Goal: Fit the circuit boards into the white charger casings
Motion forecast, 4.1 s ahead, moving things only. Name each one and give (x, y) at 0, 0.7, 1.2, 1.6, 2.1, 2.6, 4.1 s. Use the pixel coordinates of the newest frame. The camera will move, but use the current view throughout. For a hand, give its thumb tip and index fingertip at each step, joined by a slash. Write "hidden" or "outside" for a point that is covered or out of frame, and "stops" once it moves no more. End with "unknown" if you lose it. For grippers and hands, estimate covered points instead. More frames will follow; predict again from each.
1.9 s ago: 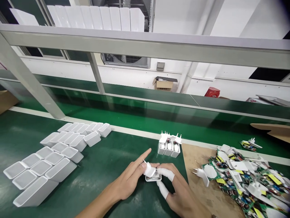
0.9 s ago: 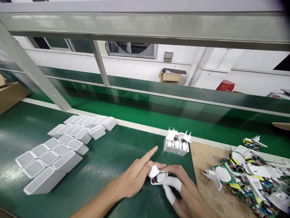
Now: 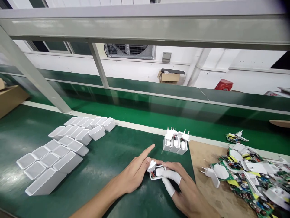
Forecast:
white charger casing: (157, 174) (153, 172) (151, 168) (150, 165) (151, 165) (151, 167) (159, 167)
circuit board with plug: (156, 171) (161, 172) (163, 171) (163, 167) (161, 169) (161, 171) (159, 171)
left hand: (150, 157)/(156, 144) (155, 175)/(162, 163) (163, 190)/(159, 163) (161, 184)/(158, 157) (160, 179)/(158, 156) (161, 182)/(160, 158) (161, 177)/(165, 157)
right hand: (169, 179)/(160, 171) (165, 181)/(165, 167) (171, 182)/(166, 162) (173, 180)/(169, 157) (171, 181)/(169, 162) stops

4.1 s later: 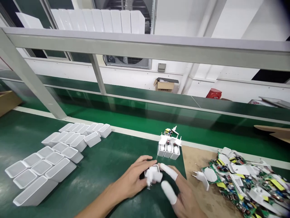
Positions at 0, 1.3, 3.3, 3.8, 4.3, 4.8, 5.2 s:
white charger casing: (153, 172) (152, 170) (155, 148) stops
circuit board with plug: (153, 175) (149, 168) (155, 142) stops
circuit board with plug: (169, 132) (169, 132) (129, 131) (144, 184) (156, 179) (158, 172) (158, 168)
white charger casing: (92, 139) (92, 139) (92, 139) (115, 149) (140, 161) (143, 160) (145, 163)
left hand: (155, 182)/(159, 162) (146, 160)/(148, 147) (132, 134)/(129, 127) (103, 142)/(106, 135) (133, 161)/(139, 163) (143, 172)/(143, 144) (145, 173)/(146, 144)
right hand: (165, 181)/(161, 165) (159, 177)/(150, 167) (167, 175)/(165, 164) (151, 192)/(150, 169) (168, 185)/(158, 168) (168, 182)/(161, 163) (167, 179)/(169, 160)

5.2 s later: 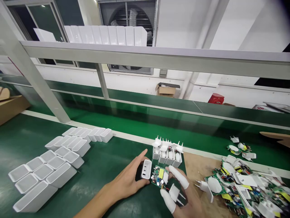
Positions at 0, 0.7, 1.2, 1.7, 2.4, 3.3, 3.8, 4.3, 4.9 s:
circuit board with plug: (159, 176) (158, 179) (159, 179) (158, 178) (159, 178) (159, 181) (150, 177) (153, 179) (153, 177)
white charger casing: (146, 170) (149, 176) (149, 176) (148, 176) (149, 176) (153, 178) (155, 180) (157, 183) (156, 183)
left hand: (145, 181)/(147, 150) (146, 181)/(154, 155) (147, 181)/(154, 155) (148, 182)/(154, 155) (149, 182)/(154, 155) (150, 188)/(155, 160) (152, 183)/(151, 155) (150, 182)/(155, 166) (148, 180)/(150, 176)
right hand: (168, 188)/(170, 168) (165, 191)/(163, 174) (165, 191)/(164, 172) (168, 193)/(164, 173) (167, 193)/(165, 172) (162, 194)/(164, 173) (161, 188)/(154, 179) (160, 188)/(153, 177) (159, 189)/(154, 177)

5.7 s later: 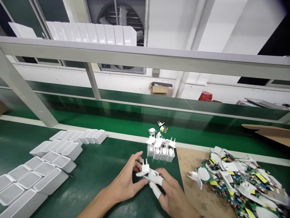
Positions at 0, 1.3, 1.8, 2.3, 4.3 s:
circuit board with plug: (147, 172) (144, 145) stops
white charger casing: (152, 176) (143, 151) stops
circuit board with plug: (164, 129) (164, 129) (152, 125) (141, 134) (126, 170)
circuit board with plug: (152, 131) (152, 131) (142, 127) (134, 124) (120, 180)
left hand: (146, 180)/(143, 153) (142, 156)/(143, 141) (146, 127)/(144, 122) (135, 119)/(133, 121) (157, 163)/(147, 132)

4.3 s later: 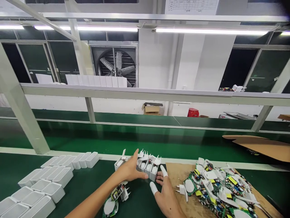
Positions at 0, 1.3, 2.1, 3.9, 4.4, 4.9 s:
white charger casing: (139, 167) (137, 139) (93, 140) stops
circuit board with plug: (120, 162) (120, 162) (153, 165) (155, 166) stops
white charger casing: (119, 167) (119, 167) (152, 169) (155, 172) stops
white charger casing: (92, 159) (92, 159) (92, 159) (138, 194) (141, 193) (142, 186)
row of three white chargers: (150, 168) (144, 138) (102, 141) stops
circuit board with plug: (118, 193) (118, 193) hidden hidden (160, 202) (160, 191)
left hand: (146, 179)/(138, 151) (139, 126)/(133, 122) (157, 181)/(154, 165) (140, 215)/(142, 192) (138, 209)/(145, 174) (137, 196)/(146, 177)
right hand: (154, 183)/(157, 171) (150, 195)/(146, 177) (149, 204)/(140, 195) unknown

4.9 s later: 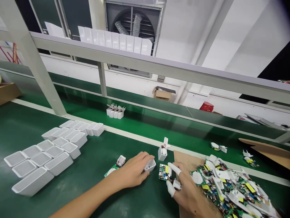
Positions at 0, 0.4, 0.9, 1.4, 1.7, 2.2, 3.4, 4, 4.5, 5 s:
white charger casing: (150, 165) (146, 165) (150, 167) (151, 167) (152, 168) (153, 168) (156, 172) stops
circuit board with plug: (165, 173) (162, 164) (162, 168) (157, 172) (157, 172) (158, 172) (150, 172) (148, 174) (149, 173) (152, 160)
left hand: (145, 173)/(155, 159) (144, 185)/(148, 150) (149, 178)/(150, 151) (149, 172)/(153, 151) (149, 171)/(155, 153) (149, 172)/(156, 153) (155, 174)/(155, 153) (152, 174)/(151, 152) (154, 179)/(151, 151) (154, 179)/(154, 155)
right hand: (174, 181)/(168, 164) (168, 171)/(167, 154) (167, 175)/(168, 159) (165, 179)/(164, 162) (167, 180)/(165, 162) (169, 180)/(166, 161) (161, 180)/(156, 169) (160, 180)/(155, 171) (161, 179)/(154, 170) (163, 171)/(155, 167)

